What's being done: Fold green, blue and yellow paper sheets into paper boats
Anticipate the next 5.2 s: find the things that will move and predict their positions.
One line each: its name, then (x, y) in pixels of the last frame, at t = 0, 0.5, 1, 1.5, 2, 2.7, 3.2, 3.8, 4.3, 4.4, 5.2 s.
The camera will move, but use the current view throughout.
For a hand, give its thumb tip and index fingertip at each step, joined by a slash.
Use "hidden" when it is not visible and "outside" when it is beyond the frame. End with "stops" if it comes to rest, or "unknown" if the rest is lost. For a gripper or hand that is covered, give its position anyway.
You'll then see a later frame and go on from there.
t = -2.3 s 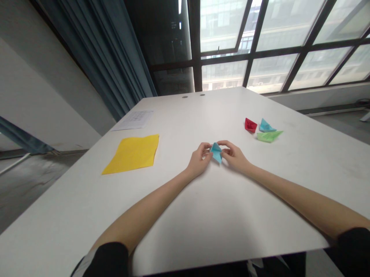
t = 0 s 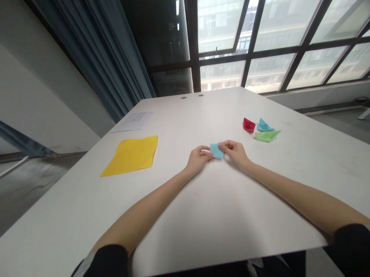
light blue paper boat: (217, 151) (214, 149) (212, 157) (212, 157) (212, 160) (210, 159) (212, 150) (213, 150) (215, 151) (215, 151) (211, 153)
left hand: (215, 155)/(210, 150) (213, 152)/(210, 150) (212, 152)/(212, 149) (211, 152)/(211, 151) (211, 153)/(210, 153) (209, 153)/(211, 151) (209, 149)/(210, 147) (216, 157)/(209, 146) (215, 158)/(210, 150) (214, 157)/(210, 151) (213, 152)/(210, 152)
right hand: (220, 146)/(219, 146) (217, 150)/(214, 149) (214, 155)/(212, 155) (216, 153)/(215, 151) (215, 155)/(215, 155) (216, 158)/(216, 155) (216, 153)/(218, 151) (219, 151)/(220, 145) (218, 148)/(218, 147) (217, 149)/(218, 147) (215, 153)/(213, 152)

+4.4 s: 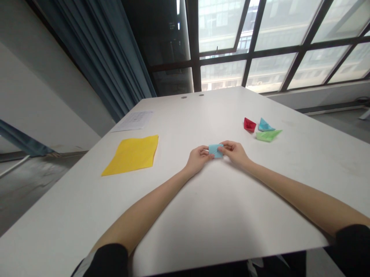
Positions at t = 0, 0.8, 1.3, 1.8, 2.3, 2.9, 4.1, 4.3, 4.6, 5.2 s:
light blue paper boat: (216, 151) (212, 153) (214, 158) (213, 159) (215, 160) (215, 161) (210, 145) (211, 145) (211, 146) (215, 159)
right hand: (218, 149)/(219, 147) (216, 153)/(214, 151) (216, 153)/(214, 151) (217, 154)/(215, 151) (217, 155)/(216, 154) (215, 155)/(215, 155) (215, 150)/(218, 151) (217, 148)/(218, 151) (217, 148)/(219, 151) (217, 156)/(216, 155)

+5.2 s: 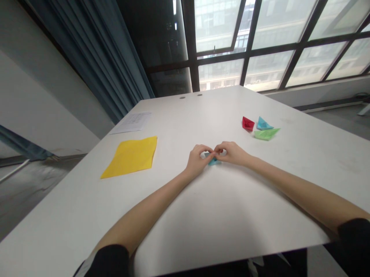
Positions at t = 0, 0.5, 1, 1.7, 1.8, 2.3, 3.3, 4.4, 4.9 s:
light blue paper boat: (213, 159) (215, 159) (216, 159) (213, 145) (213, 143) (208, 146) (213, 154) stops
left hand: (214, 154)/(214, 154) (204, 153)/(207, 151) (204, 155)/(208, 156) (212, 152)/(205, 142) (214, 153)/(209, 144) (214, 153)/(212, 147) (219, 158)/(217, 151) (219, 156)/(215, 157) (216, 152)/(214, 156)
right hand: (215, 156)/(214, 156) (216, 156)/(215, 155) (216, 157)/(216, 155) (215, 148)/(215, 148) (214, 147)/(213, 147) (213, 150)/(211, 149) (211, 151)/(211, 147) (216, 141)/(214, 146) (217, 141)/(215, 143)

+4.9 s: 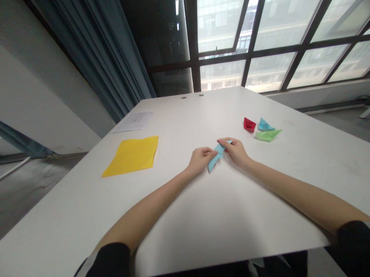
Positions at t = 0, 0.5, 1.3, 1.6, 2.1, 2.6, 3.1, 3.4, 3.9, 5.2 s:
light blue paper boat: (218, 153) (218, 154) (212, 152) (208, 150) (211, 151) (214, 158) stops
left hand: (219, 152)/(216, 156) (218, 151)/(215, 158) (211, 147)/(210, 153) (207, 144)/(206, 151) (206, 149)/(203, 143) (207, 156)/(208, 153) (208, 155)/(210, 155) stops
right hand: (219, 141)/(218, 143) (218, 141)/(217, 145) (219, 140)/(216, 146) (212, 153)/(212, 152) (218, 153)/(218, 153) (216, 159)/(213, 153) (217, 161)/(211, 152) (217, 162)/(211, 151) (217, 160)/(211, 151) (216, 158)/(218, 158)

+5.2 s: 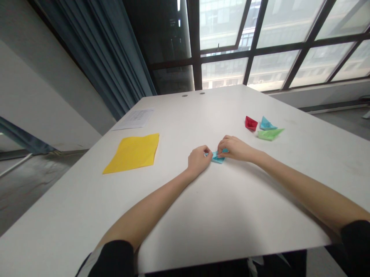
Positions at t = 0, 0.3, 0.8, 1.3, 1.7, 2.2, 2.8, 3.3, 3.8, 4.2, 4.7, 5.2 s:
light blue paper boat: (218, 157) (219, 156) (218, 157) (218, 159) (218, 158) (219, 155) (220, 155) (223, 150) (261, 140) (280, 143) (274, 139) (270, 136)
green paper boat: (269, 135) (269, 135) (269, 135) (269, 135) (269, 135) (269, 135) (269, 135) (269, 135) (269, 135) (269, 135) (265, 131) (261, 128)
left hand: (210, 153)/(210, 154) (216, 155)/(214, 153) (214, 156)/(212, 156) (214, 159)/(214, 159) (218, 158)/(216, 156) (218, 158)/(214, 154) (205, 146)/(203, 145) (203, 151)/(198, 143) stops
right hand: (218, 156)/(220, 156) (218, 153)/(218, 153) (216, 154)/(216, 154) (220, 159)/(222, 159) (220, 159)/(222, 158) (222, 154)/(219, 152) (222, 152)/(220, 149) (225, 146)/(226, 147) (263, 136)/(262, 138) (285, 139)/(283, 141) (279, 135)/(277, 136) (274, 133)/(272, 132)

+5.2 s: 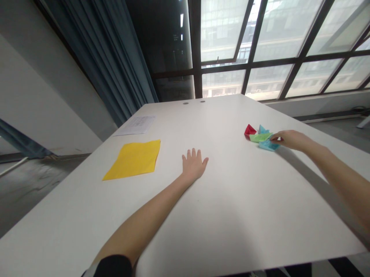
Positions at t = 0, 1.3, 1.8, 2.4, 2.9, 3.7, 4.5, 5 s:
yellow paper sheet: (135, 159) (135, 159) (135, 159) (135, 159) (143, 155) (204, 164) (206, 158) (208, 157)
left hand: (207, 158)/(200, 151) (208, 158)/(200, 150) (207, 158)/(200, 150) (202, 157)/(197, 151) (175, 151)/(167, 154) (219, 168)/(219, 166) (191, 158)/(183, 150) (186, 158)/(187, 154)

